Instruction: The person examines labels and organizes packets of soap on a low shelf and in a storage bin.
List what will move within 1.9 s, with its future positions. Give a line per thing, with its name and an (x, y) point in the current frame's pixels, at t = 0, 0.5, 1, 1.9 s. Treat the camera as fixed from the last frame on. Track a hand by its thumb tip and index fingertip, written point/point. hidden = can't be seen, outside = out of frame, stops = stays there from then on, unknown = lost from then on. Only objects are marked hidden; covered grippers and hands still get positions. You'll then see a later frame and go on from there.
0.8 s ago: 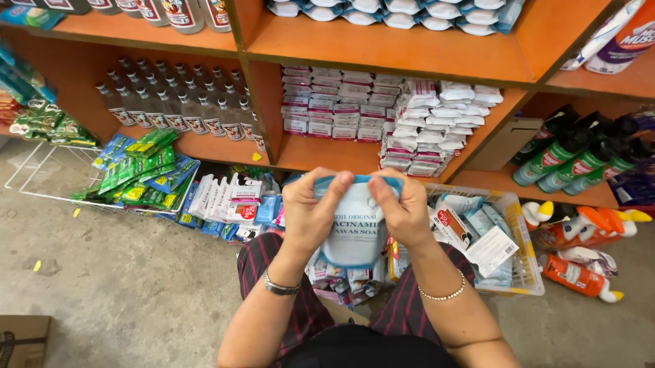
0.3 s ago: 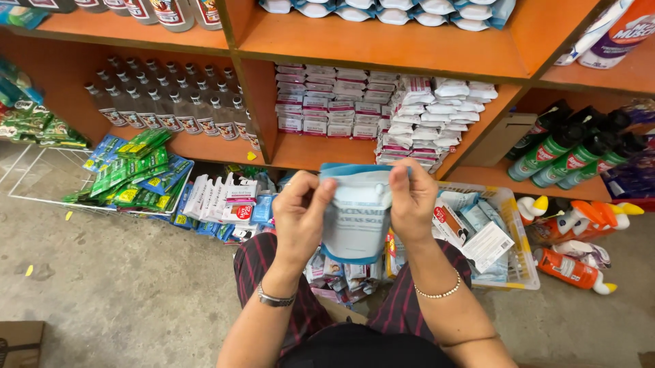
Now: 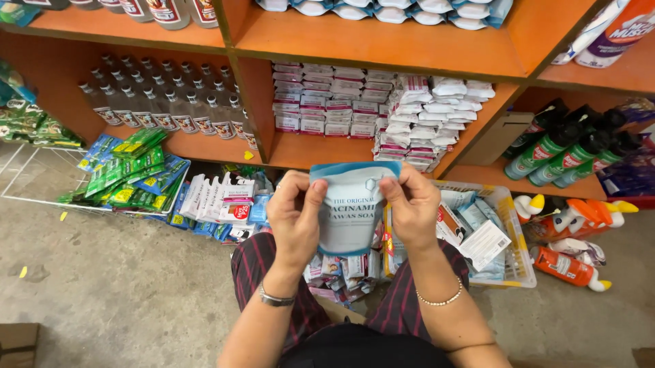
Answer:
blue and white niacinamide soap pouch: (351, 209) (348, 222) (349, 225) (353, 229)
left hand: (322, 183)/(317, 192) (346, 199)/(338, 197) (344, 191)/(335, 197) (325, 170)/(321, 185)
right hand: (383, 183)/(381, 188) (358, 199)/(361, 199) (358, 192)/(360, 192) (366, 186)/(375, 194)

